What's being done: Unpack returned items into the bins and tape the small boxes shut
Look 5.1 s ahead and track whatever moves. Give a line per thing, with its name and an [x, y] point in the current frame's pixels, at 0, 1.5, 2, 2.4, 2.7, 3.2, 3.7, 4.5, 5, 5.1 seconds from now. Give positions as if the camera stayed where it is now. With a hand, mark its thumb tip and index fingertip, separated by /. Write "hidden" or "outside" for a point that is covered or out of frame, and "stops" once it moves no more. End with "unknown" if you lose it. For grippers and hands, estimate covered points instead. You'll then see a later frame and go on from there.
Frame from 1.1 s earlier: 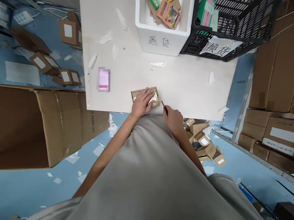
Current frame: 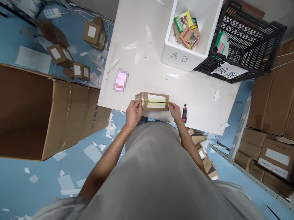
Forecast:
small brown cardboard box with flaps: [154, 101] [163, 106] [161, 105] [162, 103] [162, 103] [162, 101] [163, 99] [161, 101] stops
green and pink product box: hidden [164, 102] [164, 102] [164, 102] [166, 102] [166, 102] [168, 101] [176, 95] [182, 77] [183, 77]
left hand: [140, 104]/[143, 100] [154, 107]/[158, 103] [149, 105]/[149, 96] [152, 103]/[155, 100] [162, 100]/[164, 100] [160, 100]/[162, 98] [160, 101]/[165, 99] [168, 99]/[170, 91] [181, 87]/[177, 73] [181, 81]/[176, 71]
right hand: [168, 104]/[168, 103] [173, 107]/[178, 100] [180, 111]/[177, 106] [171, 112]/[174, 99] [169, 113]/[174, 97] [170, 112]/[174, 97] [169, 112]/[174, 96] [173, 101]/[193, 88] [168, 94]/[189, 79] [172, 93]/[192, 78]

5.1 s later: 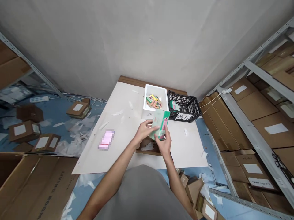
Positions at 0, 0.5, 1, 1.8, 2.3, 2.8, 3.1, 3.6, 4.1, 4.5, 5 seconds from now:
green and pink product box: [160, 124] [148, 126] [140, 123] [150, 125] [154, 120] [164, 122] [161, 122] [163, 124] [169, 126] [170, 126] [171, 129]
left hand: [159, 126]/[155, 122] [146, 121]/[151, 123] [139, 122]/[137, 118] [141, 123]/[147, 122] [152, 120]/[146, 114] [160, 120]/[157, 116] [164, 121]/[162, 119] [170, 125]/[163, 115] [178, 130]/[172, 119] [176, 124]/[169, 116] [178, 124]/[170, 124]
right hand: [156, 134]/[165, 123] [155, 135]/[150, 130] [144, 144]/[158, 130] [153, 141]/[152, 135] [152, 140]/[161, 131] [165, 136]/[169, 130] [169, 133]/[163, 132] [169, 135]/[170, 129] [172, 135]/[174, 127] [178, 136]/[176, 126] [182, 130]/[178, 127]

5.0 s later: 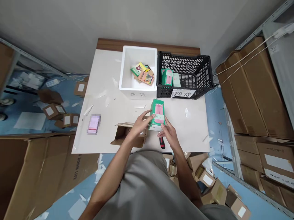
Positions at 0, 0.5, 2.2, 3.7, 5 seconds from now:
small brown cardboard box with flaps: [128, 135] [128, 135] [140, 158] hidden hidden
green and pink product box: [157, 115] [178, 73] [173, 77] stops
left hand: [156, 114]/[152, 110] [177, 85]/[175, 81] [126, 149]/[126, 148] [106, 147]/[110, 146] outside
right hand: [160, 123]/[163, 114] [181, 84]/[183, 78] unknown

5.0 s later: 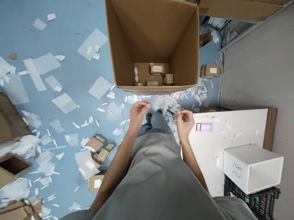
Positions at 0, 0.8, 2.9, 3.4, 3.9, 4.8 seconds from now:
short taped parcel with white label: [139, 84] [139, 84] [138, 89] [144, 65] [207, 80] [201, 151]
left hand: [151, 105]/[147, 107] [139, 82]/[138, 85] [137, 89]/[136, 89] [138, 61]/[142, 69] [196, 94]/[197, 88] [191, 151]/[194, 146]
right hand: [179, 111]/[181, 113] [163, 84]/[162, 85] unknown

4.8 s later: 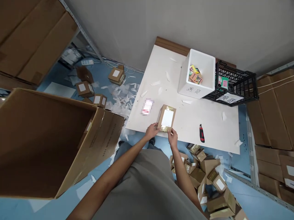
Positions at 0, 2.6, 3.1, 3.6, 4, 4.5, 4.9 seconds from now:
long taped parcel with white label: hidden hidden hidden [54, 142] outside [149, 114] [196, 124]

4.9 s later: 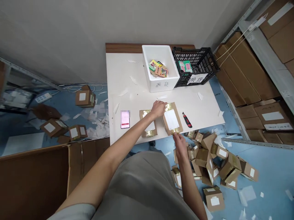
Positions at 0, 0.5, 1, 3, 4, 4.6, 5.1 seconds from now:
long taped parcel with white label: [171, 119] [163, 121] [163, 124] stops
long parcel with yellow tape over label: [81, 163] [81, 163] [81, 163] [81, 170] [47, 162] [188, 119] [177, 121]
left hand: [164, 107]/[167, 107] [143, 121]/[145, 117] [61, 187]/[68, 178] [75, 180]/[78, 182] outside [174, 110]/[175, 110] [170, 114]/[170, 112]
right hand: [173, 131]/[172, 130] [158, 131]/[159, 131] [77, 165]/[88, 158] unknown

